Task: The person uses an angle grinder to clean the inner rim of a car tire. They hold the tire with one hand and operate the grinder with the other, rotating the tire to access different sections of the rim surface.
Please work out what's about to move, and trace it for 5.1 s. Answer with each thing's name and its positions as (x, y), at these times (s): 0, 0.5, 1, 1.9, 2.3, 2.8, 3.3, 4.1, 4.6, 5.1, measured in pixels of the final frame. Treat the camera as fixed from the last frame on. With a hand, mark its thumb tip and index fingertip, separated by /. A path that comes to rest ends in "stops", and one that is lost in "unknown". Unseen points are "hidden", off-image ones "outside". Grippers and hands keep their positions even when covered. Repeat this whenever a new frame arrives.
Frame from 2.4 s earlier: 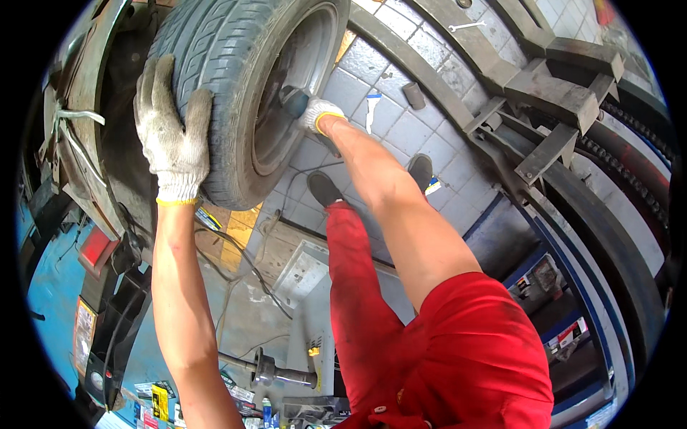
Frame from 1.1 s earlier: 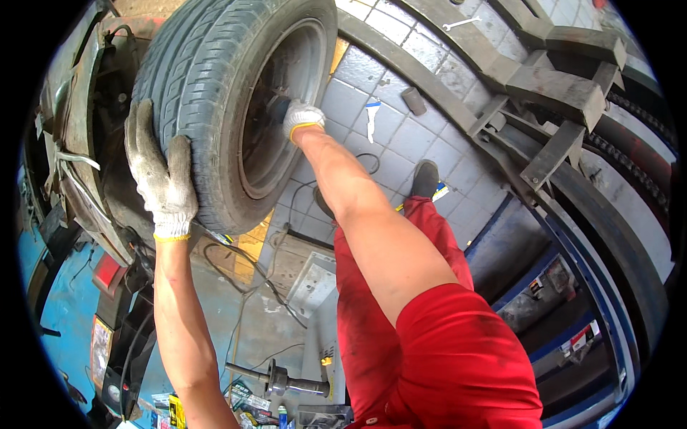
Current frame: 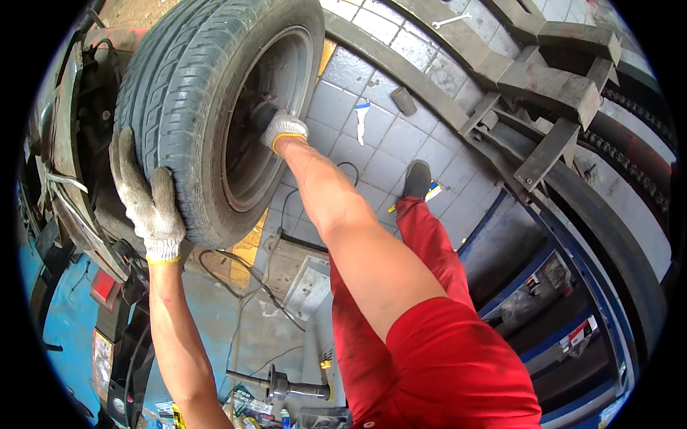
car tire on silver rim: (225, 116) (222, 130) (229, 168) (231, 154) (229, 153) (230, 160) (229, 160) (227, 167) (229, 164) (228, 172)
corded angle grinder: (269, 120) (274, 115) (303, 71) (279, 86) (279, 86) (277, 91) (276, 91) (285, 86) (296, 91) (282, 90)
left hand: (158, 168)/(125, 130) (159, 167)/(128, 131) (153, 158)/(124, 130) (145, 140)/(141, 111) (139, 144)/(134, 113) (147, 151)/(141, 122) (146, 152)/(133, 120) (140, 176)/(129, 138) (136, 173)/(128, 137) (141, 186)/(131, 145)
right hand: (267, 132)/(276, 121) (275, 121)/(280, 115) (284, 92)/(282, 80) (281, 107)/(287, 98) (274, 110)/(281, 102) (266, 111)/(272, 102) (265, 109)/(272, 101) (273, 106)/(281, 97) (292, 107)/(299, 98) (269, 109)/(275, 100)

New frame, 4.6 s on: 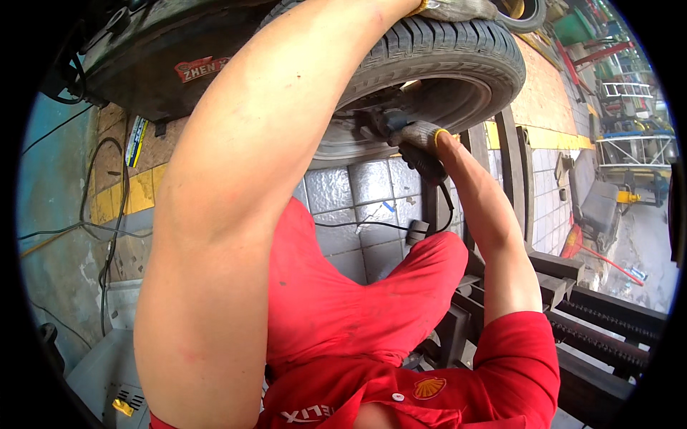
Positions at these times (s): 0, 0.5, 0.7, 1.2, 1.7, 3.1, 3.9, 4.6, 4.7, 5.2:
car tire on silver rim: (408, 88) (404, 88) (407, 86) (405, 87) (399, 101) (403, 91) (400, 89) (402, 89) stops
corded angle grinder: (410, 139) (398, 128) (400, 128) (399, 126) (394, 125) (402, 125) (398, 126) (393, 126) (392, 127) (392, 133)
left hand: (494, 7)/outside (496, 9)/outside (498, 10)/outside (493, 9)/outside (487, 13)/(486, 5) (489, 8)/outside (493, 8)/outside (486, 12)/(477, 2) (482, 13)/(476, 6) (474, 11)/(472, 7)
right hand: (391, 143)/(400, 146) (374, 124)/(380, 126) (370, 120)/(377, 122) (373, 120)/(379, 123) (376, 128)/(381, 131) (378, 124)/(384, 128) (374, 123)/(380, 127) (371, 124)/(377, 128) (371, 125)/(377, 129) (370, 129)/(377, 133)

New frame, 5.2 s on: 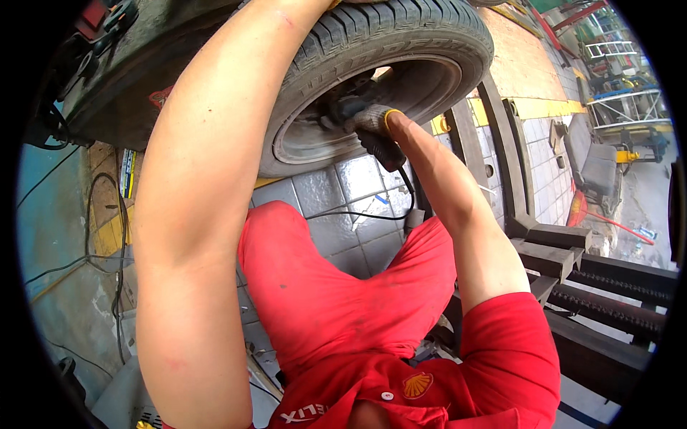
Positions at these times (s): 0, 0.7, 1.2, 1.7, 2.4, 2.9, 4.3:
corded angle grinder: (367, 124) (352, 137) (357, 139) (350, 139) (354, 136) (347, 134) (408, 106)
right hand: (344, 124)/(352, 127) (339, 138)/(345, 142) (341, 142)/(348, 146) (332, 141)/(340, 147) (338, 136)/(344, 139) (333, 135)/(339, 136) (397, 115)/(417, 103)

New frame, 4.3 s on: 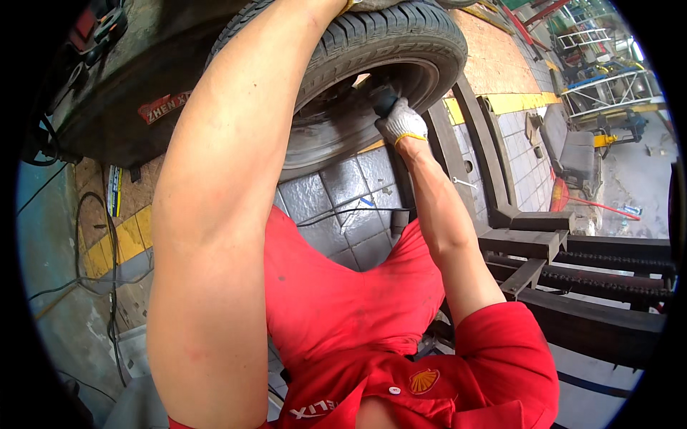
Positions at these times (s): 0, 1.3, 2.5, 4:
car tire on silver rim: (349, 86) (372, 93) (371, 95) (364, 90)
corded angle grinder: (391, 110) (335, 189) (303, 194) (349, 187)
right hand: (381, 120)/(399, 108) (344, 211)/(342, 188) (308, 211)/(302, 202) (342, 192)/(345, 197)

